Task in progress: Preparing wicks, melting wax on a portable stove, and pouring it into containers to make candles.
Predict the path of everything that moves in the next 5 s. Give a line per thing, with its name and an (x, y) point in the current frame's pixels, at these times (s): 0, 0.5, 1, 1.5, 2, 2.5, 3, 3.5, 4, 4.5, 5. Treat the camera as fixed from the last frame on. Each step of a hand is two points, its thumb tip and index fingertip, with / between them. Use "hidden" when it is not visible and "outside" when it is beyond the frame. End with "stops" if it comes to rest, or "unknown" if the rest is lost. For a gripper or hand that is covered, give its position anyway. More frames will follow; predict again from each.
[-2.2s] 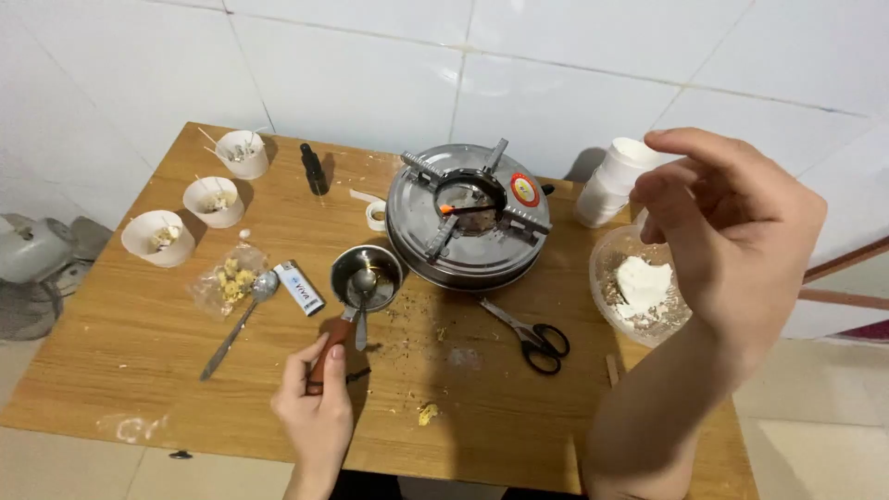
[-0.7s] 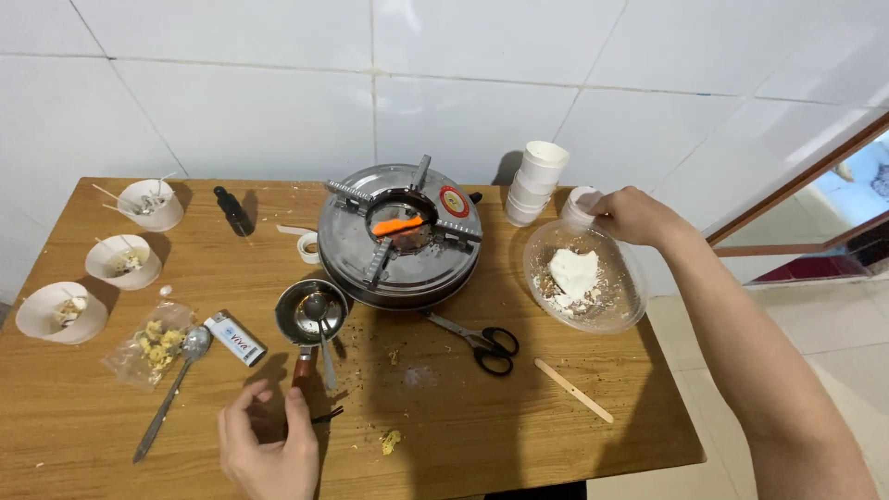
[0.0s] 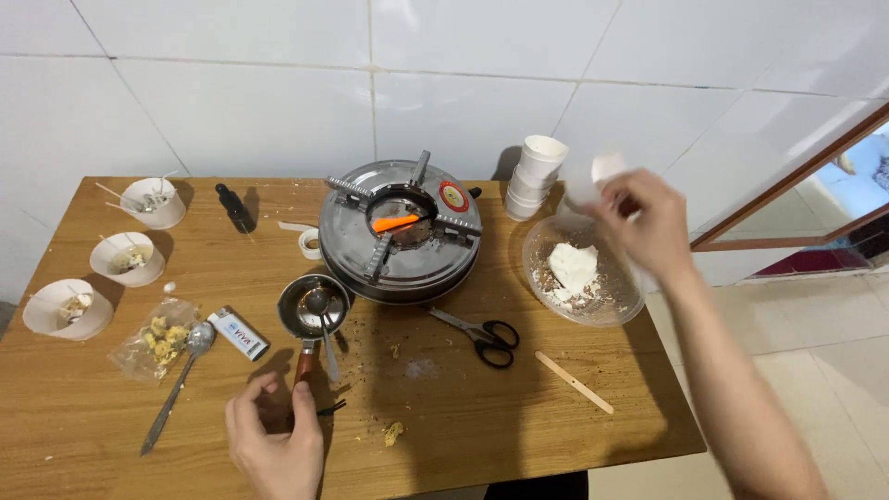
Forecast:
small translucent plastic cup: (593, 178) (440, 370) stops
white candle wick with metal tab: hidden hidden hidden hidden hidden hidden (171, 164) (163, 132) (248, 141) (448, 322) (447, 324)
left hand: (299, 387)/(275, 377) (290, 397)/(270, 387) (288, 421)/(269, 412) (130, 211)/(139, 202) (130, 204)/(148, 206) (130, 191)/(146, 185) (140, 175)/(159, 161) (125, 121)/(134, 112) (198, 129)/(177, 101) (435, 308)/(438, 304) (430, 299)/(439, 290)
right hand: (587, 208)/(600, 212) (451, 407)/(455, 392) (454, 315)/(482, 320) (464, 316)/(457, 319) (457, 329)/(452, 325) (452, 329)/(449, 330) (453, 328)/(448, 326) (456, 330)/(449, 329) (456, 329)/(451, 331) (469, 350)/(458, 315) (451, 346)/(445, 340)

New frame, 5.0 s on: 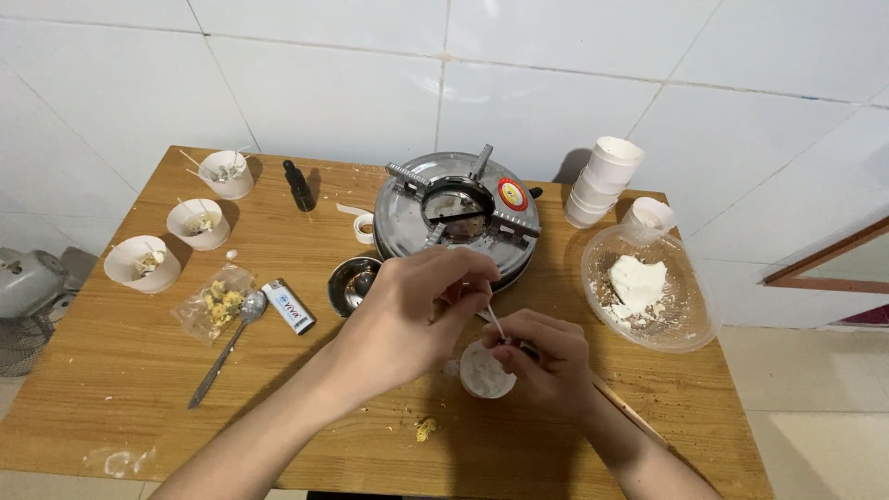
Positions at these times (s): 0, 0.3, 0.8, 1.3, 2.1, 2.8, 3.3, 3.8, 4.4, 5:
white candle wick with metal tab: (495, 321) (493, 325) hidden hidden hidden (483, 361) hidden hidden (484, 361) (482, 363)
left hand: (480, 291)/(492, 283) (485, 299)/(493, 293) (504, 326)/(521, 306) (464, 383)/(483, 362) (498, 391)/(483, 352) (498, 389)/(481, 365) (497, 392)/(480, 354) (497, 391)/(480, 359) (496, 388)/(483, 354) (501, 390)/(485, 350)
right hand: (495, 346)/(489, 339) (491, 350)/(483, 334) (486, 341)/(480, 342) (489, 366)/(483, 350) (486, 386)/(487, 376) (485, 371)/(488, 372) (489, 380)/(483, 370) (485, 390)/(488, 377) (489, 373)/(484, 365) (487, 375)/(489, 377)

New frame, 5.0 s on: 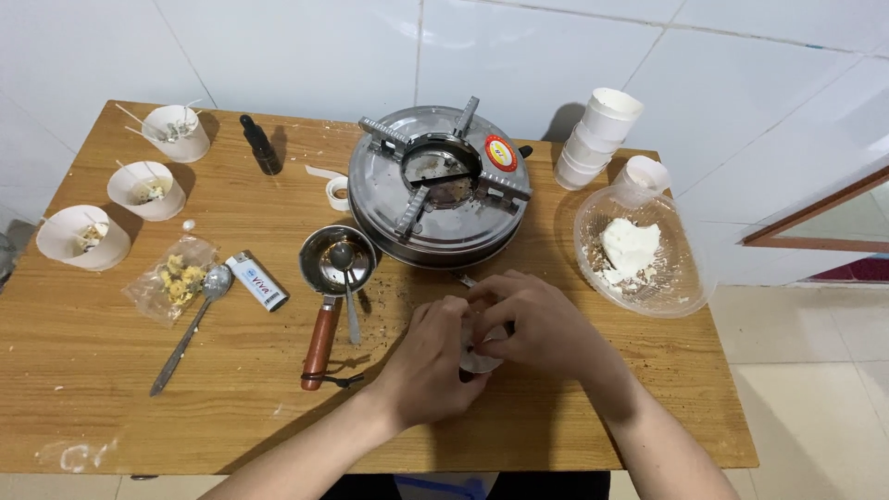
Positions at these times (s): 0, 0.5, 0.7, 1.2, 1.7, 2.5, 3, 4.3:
small steel saucepan with wooden handle: (338, 262) (338, 262) (338, 262) (338, 262) (338, 262) (338, 262) (338, 262) (342, 291)
small steel stirring spoon: (347, 287) (347, 287) (347, 287) (347, 287) (347, 287) (347, 287) (347, 287) (368, 321)
white candle wick with metal tab: (471, 336) (473, 337) (473, 337) (475, 340) (473, 341) (488, 356) stops
left hand: (490, 364)/(473, 323) (490, 366)/(471, 324) (487, 366)/(473, 324) (489, 361)/(473, 327) (489, 364)/(475, 322) (499, 388)/(471, 304) (325, 348)/(288, 321) (379, 388)/(387, 384)
right hand: (476, 349)/(478, 350) (481, 346)/(482, 349) (482, 350)/(481, 343) (483, 345)/(476, 336) (487, 342)/(477, 333) (498, 322)/(491, 315) (519, 357)/(484, 290) (444, 383)/(439, 351)

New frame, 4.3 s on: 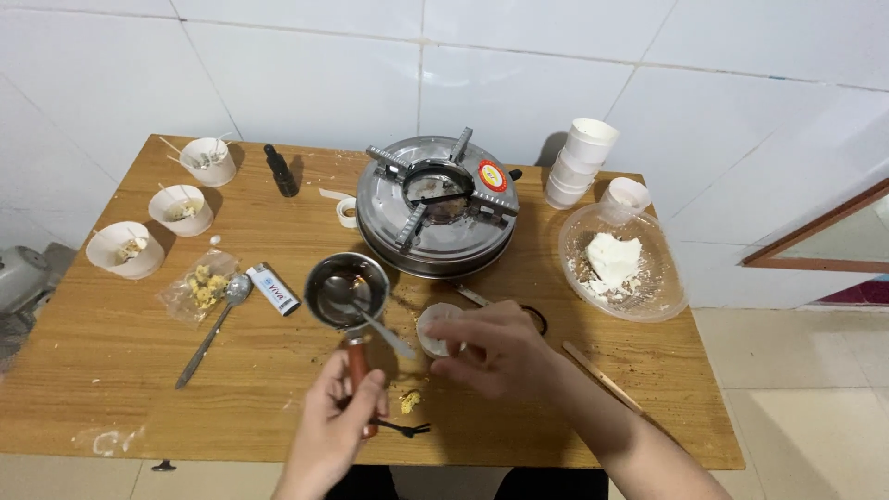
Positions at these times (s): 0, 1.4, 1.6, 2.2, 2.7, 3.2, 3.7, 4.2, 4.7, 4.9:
small steel saucepan with wooden handle: (347, 293) (404, 296) (407, 298) (411, 298) (411, 298) (415, 298) (420, 301) (427, 302) (434, 300) (439, 297)
small steel stirring spoon: (369, 319) (445, 275) (447, 277) (454, 284) (456, 283) (461, 283) (468, 284) (475, 287) (485, 288) (489, 289)
left hand: (378, 380)/(386, 378) (402, 378)/(404, 353) (403, 381)/(403, 356) (404, 381)/(398, 355) (404, 380)/(398, 356) (407, 382)/(398, 360) (411, 386)/(403, 361) (415, 387)/(410, 368) (422, 388)/(416, 365) (424, 385)/(418, 358)
right hand: (432, 365)/(428, 336) (479, 269)/(467, 270) (477, 271)/(467, 273) (477, 286)/(470, 285) (480, 293)/(472, 290) (482, 295)/(474, 295) (486, 299)/(480, 299) (493, 300)/(486, 300) (502, 305)/(501, 303) (512, 298)/(508, 305)

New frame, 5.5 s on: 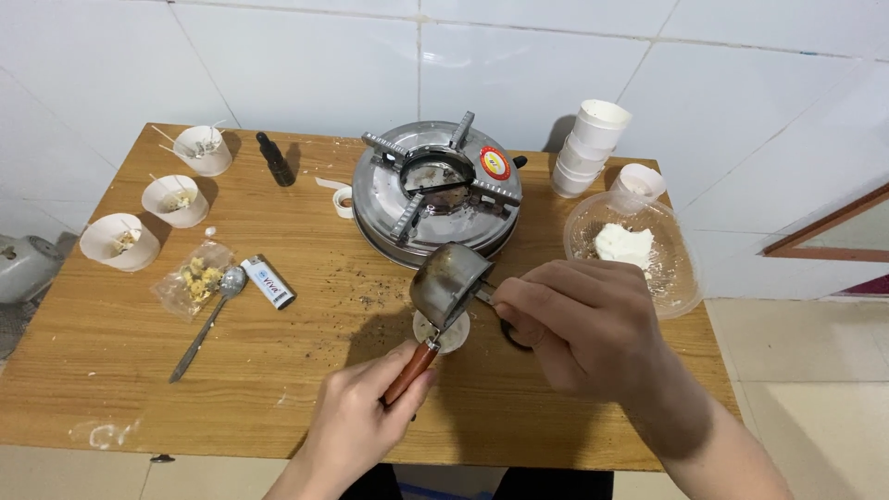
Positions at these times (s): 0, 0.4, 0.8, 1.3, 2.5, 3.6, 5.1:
small steel stirring spoon: (483, 289) (484, 285) (486, 282) (490, 279) (514, 276) (505, 290) (504, 290)
right hand: (511, 293)/(506, 304) (515, 295)/(507, 308) (517, 295)/(513, 304) (524, 295)/(507, 299) (569, 285)/(549, 291) (565, 281)/(548, 286) (555, 287)/(540, 290)

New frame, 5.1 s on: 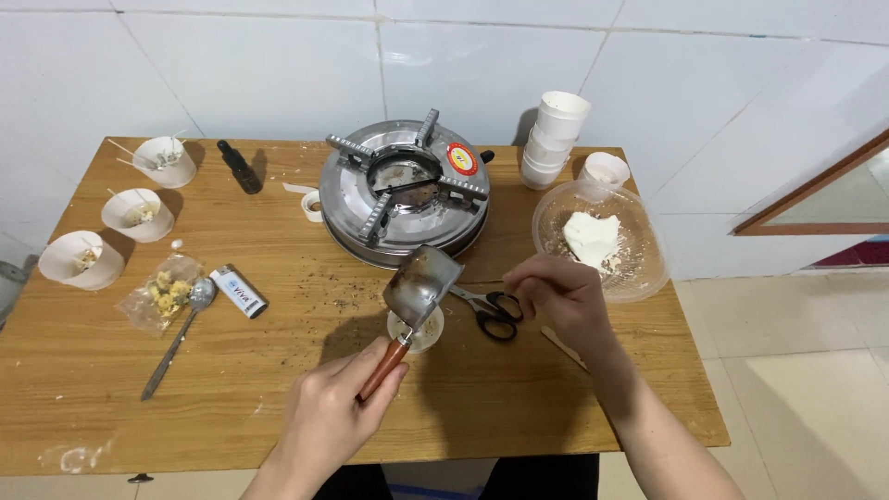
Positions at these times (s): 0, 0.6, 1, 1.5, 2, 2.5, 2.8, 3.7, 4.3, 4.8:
small steel saucepan with wooden handle: (421, 287) (397, 290) (382, 294) (325, 291) (312, 286) (315, 276) (315, 276) (315, 278) (297, 272) (278, 263)
small steel stirring spoon: (475, 283) (476, 300) (432, 296) (351, 306) (337, 290) (338, 290) (338, 290) (335, 296) (321, 288) (301, 274)
dried yellow flower: hidden (386, 399) (386, 399) (386, 399) (386, 399) (386, 399) (386, 400) (315, 348) (311, 332) (283, 332)
black-handled scissors: (485, 307) (485, 307) (485, 307) (485, 307) (485, 307) (485, 307) (482, 306) (487, 319) (486, 318) (494, 323)
left hand: (397, 370)/(392, 349) (387, 378)/(383, 364) (364, 375)/(381, 393) (313, 357)/(340, 358) (294, 354)/(295, 341) (401, 409)/(383, 386) (389, 405)/(382, 396) (321, 355)/(311, 340) (310, 342)/(302, 330) (287, 332)/(272, 326)
right hand: (523, 278)/(508, 281) (543, 272)/(526, 276) (479, 295)/(471, 291) (485, 287)/(475, 245) (489, 266)/(477, 258) (479, 305)/(468, 299) (497, 309)/(491, 298) (504, 340)/(527, 341) (502, 337)/(523, 337) (510, 336)/(520, 336)

